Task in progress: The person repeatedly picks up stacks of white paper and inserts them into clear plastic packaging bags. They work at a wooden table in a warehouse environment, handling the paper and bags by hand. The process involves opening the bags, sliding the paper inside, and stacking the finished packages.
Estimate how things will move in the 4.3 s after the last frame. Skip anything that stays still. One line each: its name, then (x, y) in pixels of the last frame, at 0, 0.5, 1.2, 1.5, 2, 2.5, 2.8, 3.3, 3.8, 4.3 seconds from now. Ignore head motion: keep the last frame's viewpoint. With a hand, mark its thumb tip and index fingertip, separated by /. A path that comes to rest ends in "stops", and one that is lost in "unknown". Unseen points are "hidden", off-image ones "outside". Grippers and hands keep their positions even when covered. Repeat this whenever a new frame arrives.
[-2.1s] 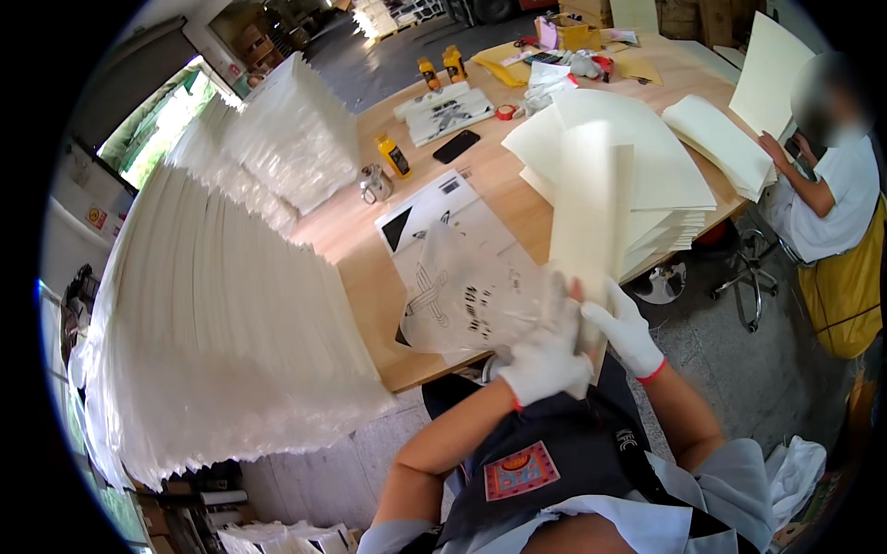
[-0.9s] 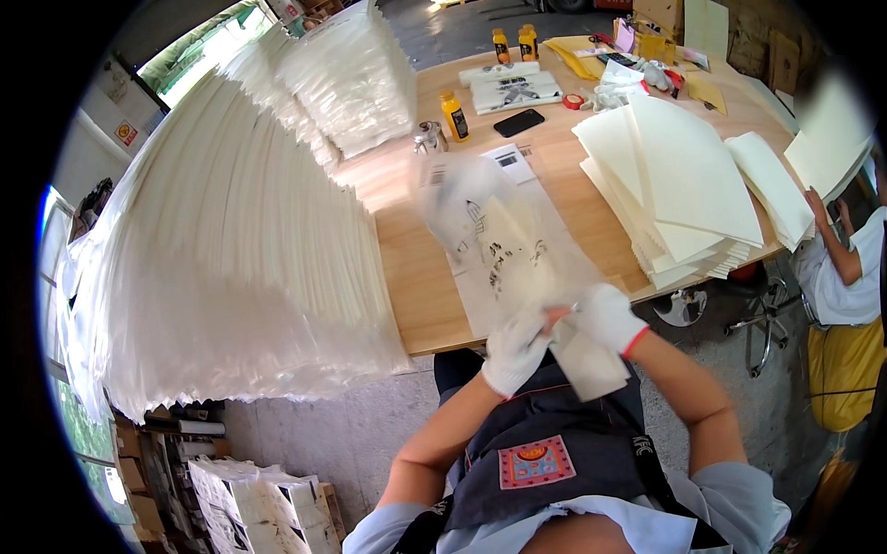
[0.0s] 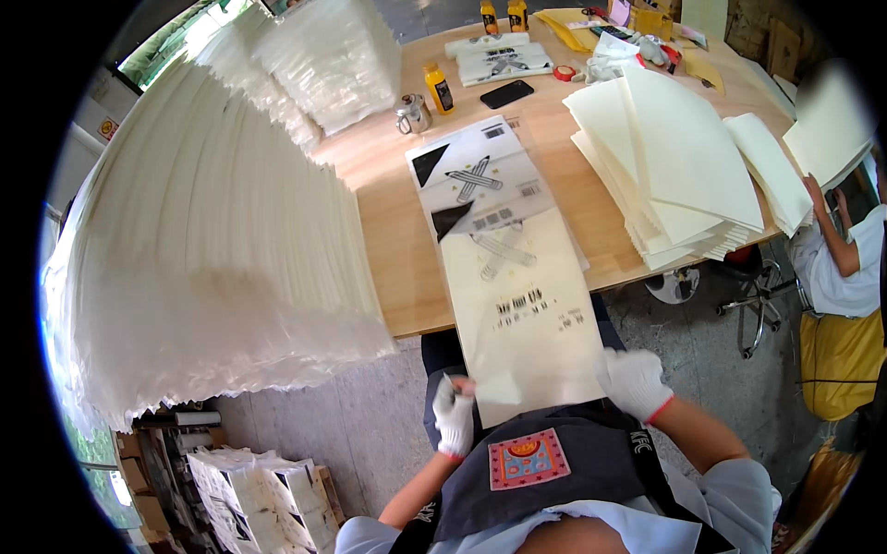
stack of white paper: (524, 319) (521, 253) (483, 224) (137, 144) (101, 209) hidden hidden hidden hidden hidden
clear printed plastic bag: (516, 294) (521, 266) (485, 232) (147, 165) (106, 224) hidden hidden hidden hidden hidden
clear printed plastic bag: (478, 187) (478, 187) (478, 187) (478, 187) (478, 187) (478, 187) (508, 208) (526, 208) (550, 234) (698, 270)
left hand: (468, 385)/(468, 387) (466, 382)/(461, 381) (496, 300)/(479, 297) unknown
right hand: (609, 369)/(613, 368) (611, 361)/(619, 365) (548, 292)/(525, 291) (355, 97)/(339, 108) (159, 197)/(210, 215) (524, 351)/(523, 364) (554, 341)/(548, 355) (540, 308)/(533, 320) (548, 269)/(554, 270) (527, 254)/(534, 250)

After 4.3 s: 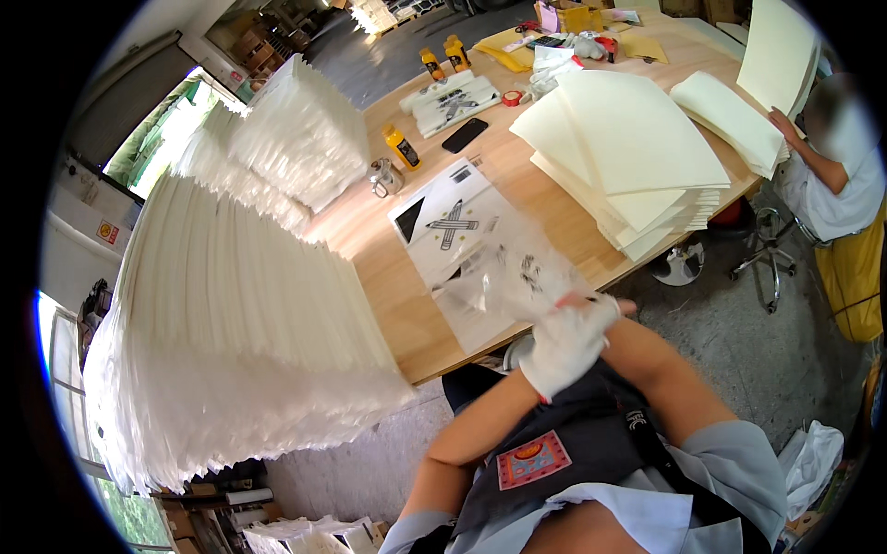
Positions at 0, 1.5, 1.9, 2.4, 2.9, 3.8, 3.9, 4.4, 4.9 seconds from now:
stack of white paper: (638, 134) (587, 234) (571, 238) (543, 309) (514, 294) (506, 312) (495, 290) (487, 300) (430, 254)
clear printed plastic bag: (510, 277) (455, 263) (434, 293) (383, 299) (419, 291) (458, 320) (461, 309) (472, 316) (306, 336)
left hand: (593, 329)/(613, 308) (543, 310)/(539, 293) (461, 273)/(458, 239) (537, 374)/(548, 356) (533, 324)/(535, 307) (484, 393)/(477, 398) (462, 389)/(455, 391) (466, 393)/(469, 392) (458, 357)/(439, 347)
right hand: (507, 283)/(515, 277) (626, 278)/(621, 240) (613, 298)/(617, 288) (560, 309)/(556, 309) (552, 348)/(544, 322) (584, 354)/(599, 359) (593, 342)/(607, 346) (562, 360)/(557, 365) (523, 310)/(504, 308)

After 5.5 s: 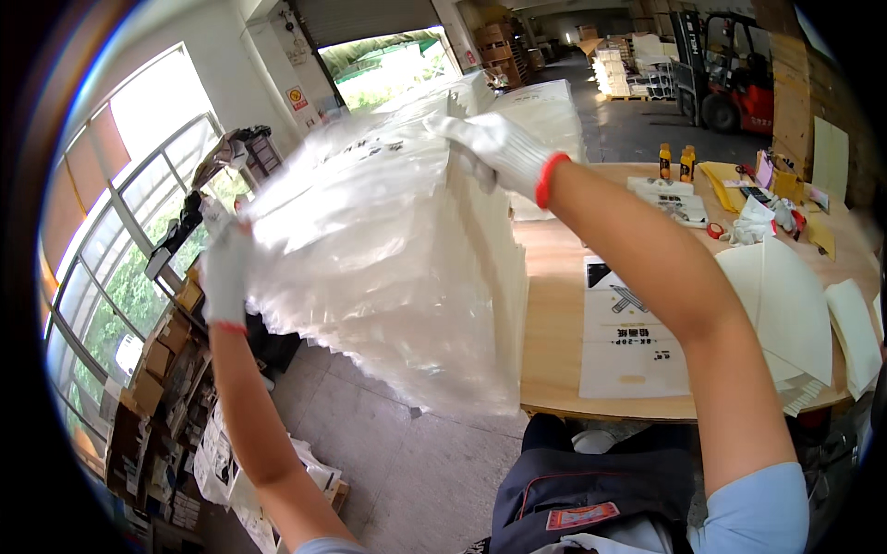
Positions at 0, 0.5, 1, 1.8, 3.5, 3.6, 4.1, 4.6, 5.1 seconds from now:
stack of white paper: (790, 305) (790, 305) (790, 305) (790, 305) (773, 318) (772, 339) (745, 366) (656, 395) (651, 405)
clear printed plastic bag: (633, 332) (633, 332) (634, 328) (640, 335) (665, 340) (665, 347) (675, 348) (637, 335) (616, 315)
left hand: (240, 227)/(241, 233) (591, 411)/(591, 396) (620, 390)/(617, 386) (623, 327)/(622, 330) (703, 373)/(712, 371) (709, 358)/(719, 364) (690, 436)/(702, 389) (639, 370)/(649, 344) (626, 390)/(637, 383)
right hand: (433, 126)/(461, 157) (598, 426)/(590, 437) (630, 452)/(622, 460) (649, 370)/(647, 372) (767, 367)/(769, 348) (743, 405)/(747, 383) (733, 408)/(733, 389) (691, 433)/(698, 432) (665, 415)/(662, 417)

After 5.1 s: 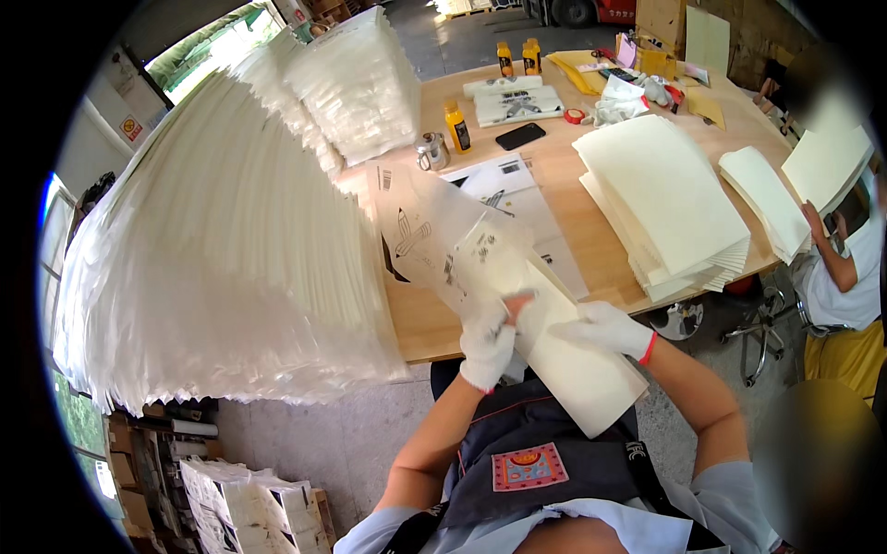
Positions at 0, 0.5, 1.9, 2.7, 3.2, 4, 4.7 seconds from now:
stack of white paper: (547, 325) (556, 314) (533, 343) (493, 293) (520, 295) (130, 126) (158, 156)
clear printed plastic bag: (450, 249) (506, 275) (532, 349) (491, 308) (519, 313) (120, 162) (156, 171)
left hand: (512, 317)/(522, 305) (578, 371)/(591, 364) (497, 443)/(486, 444) (541, 402)/(540, 403) (469, 377)/(471, 383) unknown
right hand: (568, 331)/(567, 331) (570, 329)/(571, 322) (605, 404)/(616, 410) (538, 322)/(532, 320) (602, 378)/(599, 385) (272, 89)/(262, 118) (156, 185)/(131, 159)

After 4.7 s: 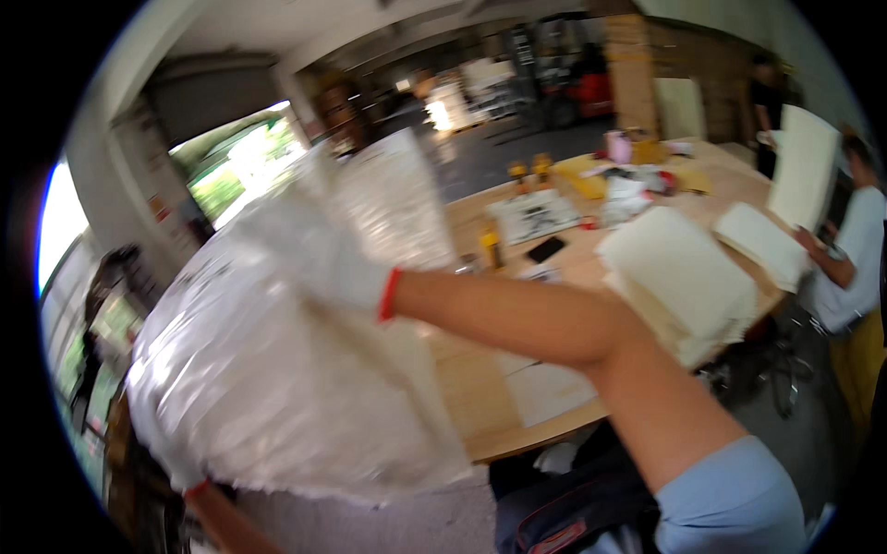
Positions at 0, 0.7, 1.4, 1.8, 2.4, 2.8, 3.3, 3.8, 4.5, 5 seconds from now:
clear printed plastic bag: (543, 374) (543, 374) (543, 374) (543, 374) (554, 348) (550, 348) (560, 345) (558, 348) (570, 351) (615, 369)
left hand: (178, 397)/(161, 379) (505, 490)/(486, 476) (546, 503)/(541, 502) (570, 486)/(568, 475) (572, 405)/(567, 399) (561, 391)/(563, 392) (574, 386)/(573, 391) (568, 378)/(569, 381) (582, 347)/(585, 332) (692, 439)/(708, 426)
right hand: (268, 270)/(245, 235) (601, 473)/(600, 461) (615, 479)/(611, 478) (614, 480)/(614, 482) (620, 476)/(621, 478) (621, 470)/(623, 474) (623, 449)/(620, 452) (612, 407)/(605, 415) (623, 373)/(624, 387) (598, 408)/(600, 404)

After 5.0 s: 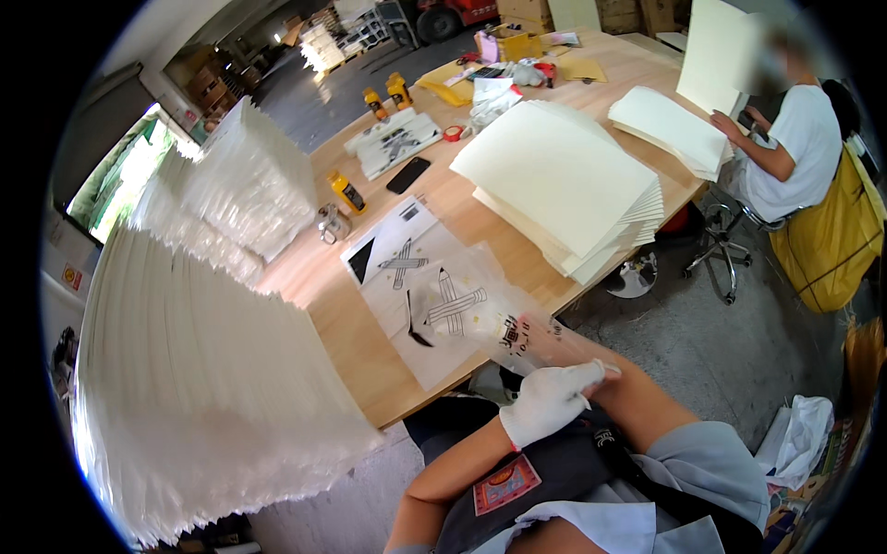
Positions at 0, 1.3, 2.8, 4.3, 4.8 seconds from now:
stack of white paper: (557, 173) (533, 277) (467, 341) (449, 319) (462, 317)
clear printed plastic bag: (478, 312) (410, 320) (444, 322) (446, 337) (464, 333)
left hand: (592, 382)/(610, 366) (506, 333)/(496, 307) (499, 375)/(506, 364) (463, 431)/(470, 421) (411, 425)/(422, 426)
right hand: (490, 343)/(493, 337) (583, 307)/(572, 276) (514, 378)/(507, 360) (490, 336)/(486, 334) (554, 390)/(553, 393)

